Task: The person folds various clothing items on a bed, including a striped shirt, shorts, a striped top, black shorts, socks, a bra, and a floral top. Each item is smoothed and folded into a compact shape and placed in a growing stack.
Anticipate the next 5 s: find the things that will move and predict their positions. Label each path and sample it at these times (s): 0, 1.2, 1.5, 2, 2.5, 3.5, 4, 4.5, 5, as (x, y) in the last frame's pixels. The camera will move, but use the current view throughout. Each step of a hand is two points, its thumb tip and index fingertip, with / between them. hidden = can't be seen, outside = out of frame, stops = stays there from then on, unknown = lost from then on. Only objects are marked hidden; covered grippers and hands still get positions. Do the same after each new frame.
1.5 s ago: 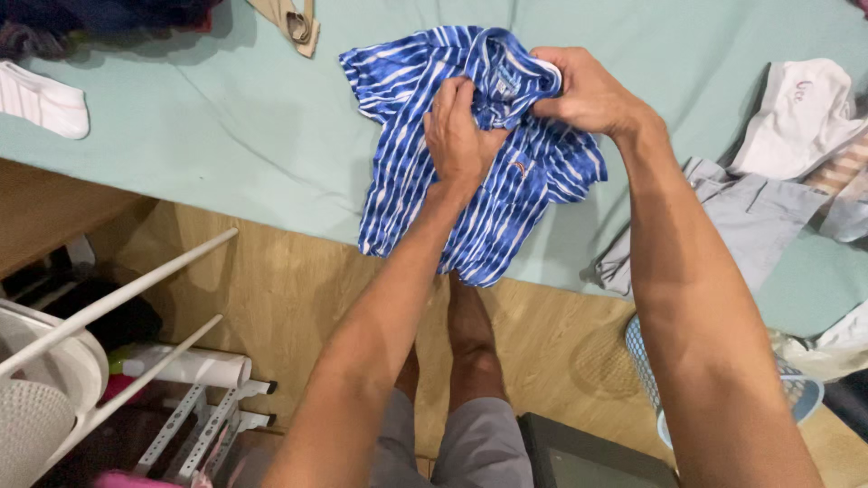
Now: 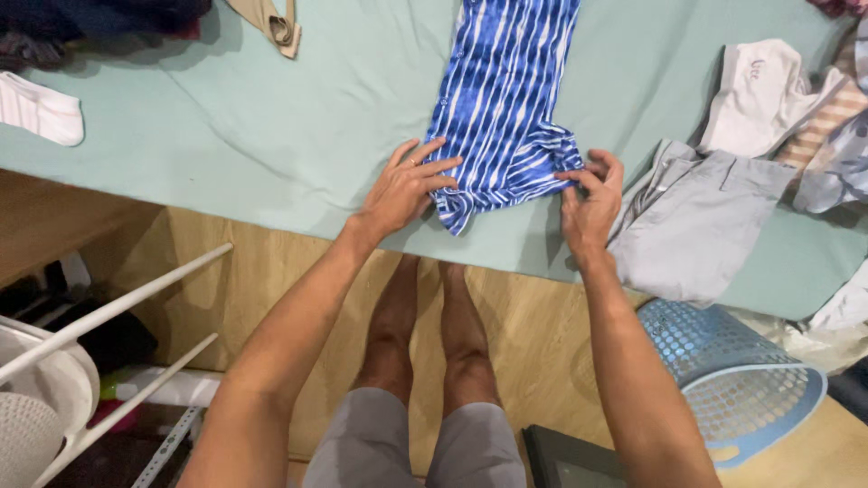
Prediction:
blue and white striped shirt: (505, 108) (492, 111) (487, 123) (493, 87) (507, 84) (541, 97) (674, 85) (616, 42) (616, 42)
left hand: (427, 195)/(452, 183) (445, 223)/(473, 198) (457, 239)/(442, 226) (499, 34)/(462, 67) (492, 112)/(511, 70) (519, 104)/(502, 81) (640, 86)/(635, 36) (501, 164)/(490, 117) (326, 180)/(283, 121)
right hand: (567, 184)/(563, 171) (500, 230)/(479, 172) (486, 245)/(471, 219) (542, 56)/(551, 55) (482, 134)/(505, 86) (590, 92)/(588, 78) (727, 82)/(729, 70) (534, 152)/(566, 115) (330, 191)/(336, 120)

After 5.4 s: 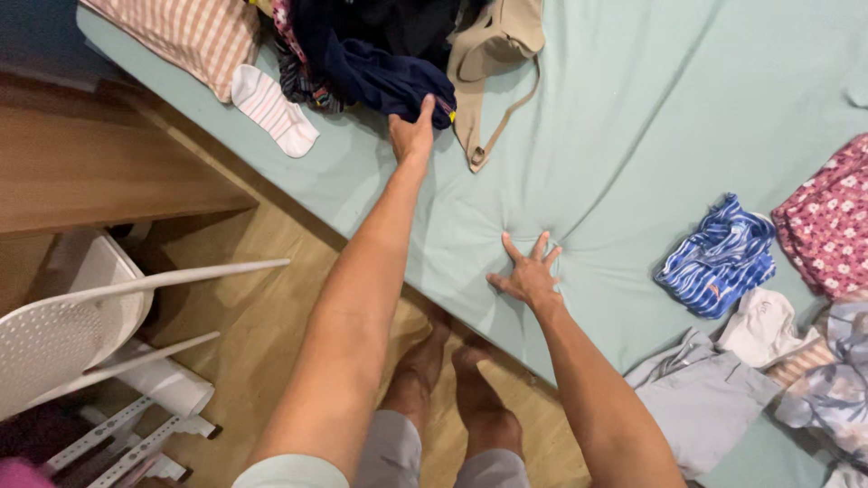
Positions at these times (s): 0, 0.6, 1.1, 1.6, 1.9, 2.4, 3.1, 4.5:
navy pants with yellow stripes: (387, 79) (471, 212) (506, 262) (610, 289) (640, 241) (775, 246) (823, 354) (774, 337)
left hand: (431, 95)/(406, 109) (521, 342)/(503, 325) (678, 412)/(621, 328) (715, 349)/(696, 352) outside unknown
right hand: (487, 280)/(505, 237) (488, 317)/(491, 283) (604, 409)/(597, 365) outside outside outside outside outside

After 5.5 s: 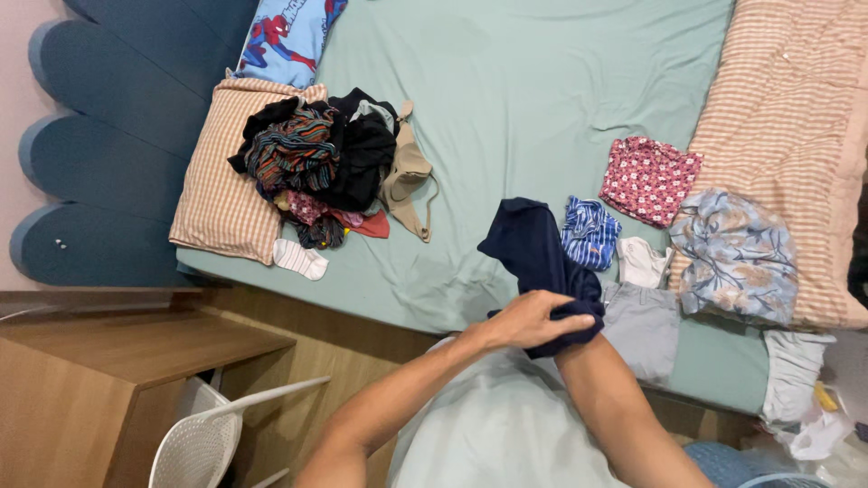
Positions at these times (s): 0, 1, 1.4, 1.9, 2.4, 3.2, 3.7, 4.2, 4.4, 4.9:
navy pants with yellow stripes: (545, 268) (473, 240) (463, 222) (493, 227) (504, 214) (509, 234) (515, 256) (502, 231) (506, 239) (561, 311)
left hand: (591, 327)/(589, 318) (375, 198)/(388, 196) (430, 186)/(447, 189) (482, 233)/(479, 233) (473, 219)/(482, 215) (460, 228)/(454, 234) (607, 311)/(612, 303) (513, 265)/(502, 243) (547, 306)/(534, 301) (579, 401)/(576, 403)
right hand: (519, 236)/(510, 214) (703, 193)/(708, 190) (467, 254)/(461, 238) (503, 194)/(495, 207) (475, 231)/(481, 214) (578, 199)/(576, 200) (491, 250)/(487, 248) (482, 242)/(477, 235) (477, 240)/(472, 231) (485, 262)/(478, 249)

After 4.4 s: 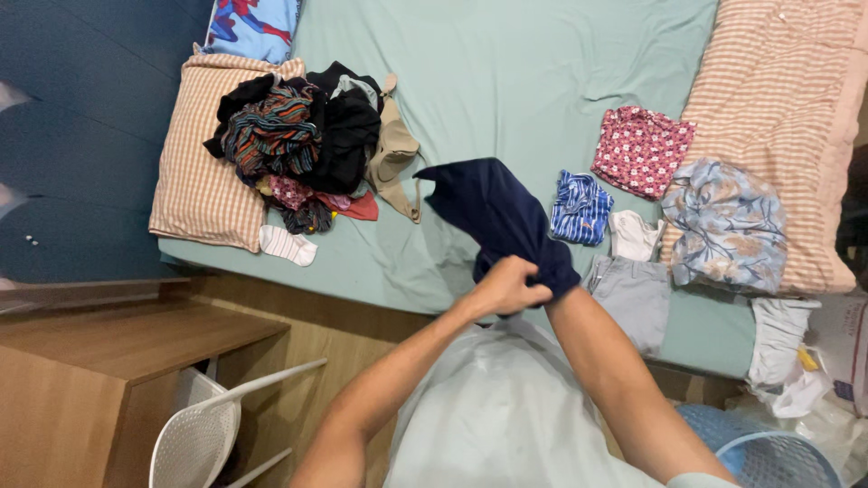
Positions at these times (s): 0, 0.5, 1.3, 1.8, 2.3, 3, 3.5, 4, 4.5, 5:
navy pants with yellow stripes: (505, 224) (565, 300) (483, 220) (508, 215) (488, 203) (492, 205) (487, 63) (495, 58) (486, 154) (463, 151)
left hand: (547, 292)/(534, 287) (582, 391)/(579, 393) (368, 167)/(374, 181) (471, 202)/(478, 184) (424, 187)/(423, 182) (409, 206)/(373, 207) (385, 34)/(362, 21) (402, 11)/(393, 14) (439, 51)/(440, 77) (404, 103)/(364, 98)
right hand: (475, 225)/(470, 216) (483, 247)/(475, 234) (642, 205)/(668, 191) (467, 190)/(467, 183) (548, 155)/(528, 131) (549, 171)/(555, 166) unknown

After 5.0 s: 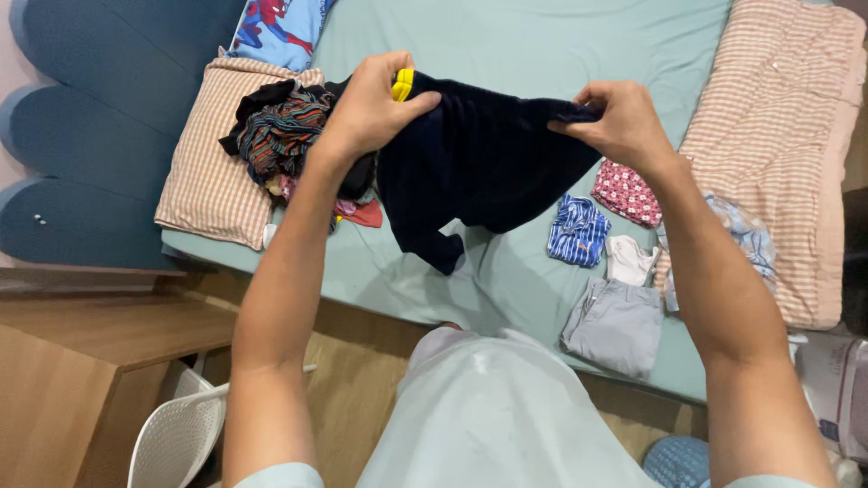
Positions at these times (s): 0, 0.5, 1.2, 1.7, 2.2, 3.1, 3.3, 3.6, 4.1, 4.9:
navy pants with yellow stripes: (475, 160) (488, 183) (493, 141) (493, 148) (470, 239) (475, 201) (475, 201) (475, 201) (464, 275) (479, 252)
left hand: (439, 98)/(402, 90) (512, 137)/(478, 104) (467, 46)/(464, 33) (451, 174)/(451, 169) (432, 304)/(433, 306) (440, 262)/(435, 256) (438, 265)/(437, 268) (444, 246)/(442, 258) (438, 310)/(431, 320) (440, 259)/(445, 263)
right hand: (558, 121)/(573, 114) (500, 138)/(493, 65) (517, 49)/(532, 28) (512, 197)/(519, 174) (474, 320)/(479, 296) (510, 278)/(512, 278) (499, 275)/(498, 276) (482, 243)/(497, 249) (477, 314)/(479, 324) (470, 262)/(464, 275)

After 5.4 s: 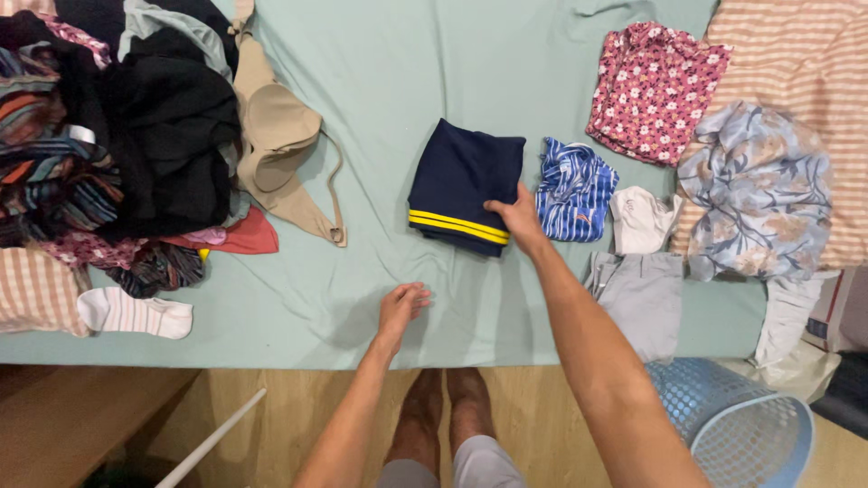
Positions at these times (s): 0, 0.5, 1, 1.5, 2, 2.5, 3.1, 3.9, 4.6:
navy pants with yellow stripes: (467, 186) (480, 136) (529, 73) stops
dark multicolored striped garment: (47, 149) (47, 149) (47, 149) (47, 149) (47, 149) (11, 150) (56, 248) outside outside
left hand: (414, 288)/(422, 288) (424, 292)/(430, 295) (412, 300)/(419, 303) (362, 299)/(370, 295) (305, 298)/(314, 293) (90, 195)/(132, 200) (238, 412)/(241, 406) (197, 470)/(150, 439) outside
right hand: (486, 206)/(497, 181) (510, 138)/(511, 106) (579, 136)/(582, 123) (404, 282)/(419, 244) (392, 289)/(409, 235) (407, 296)/(423, 275) (274, 389)/(281, 348) outside outside

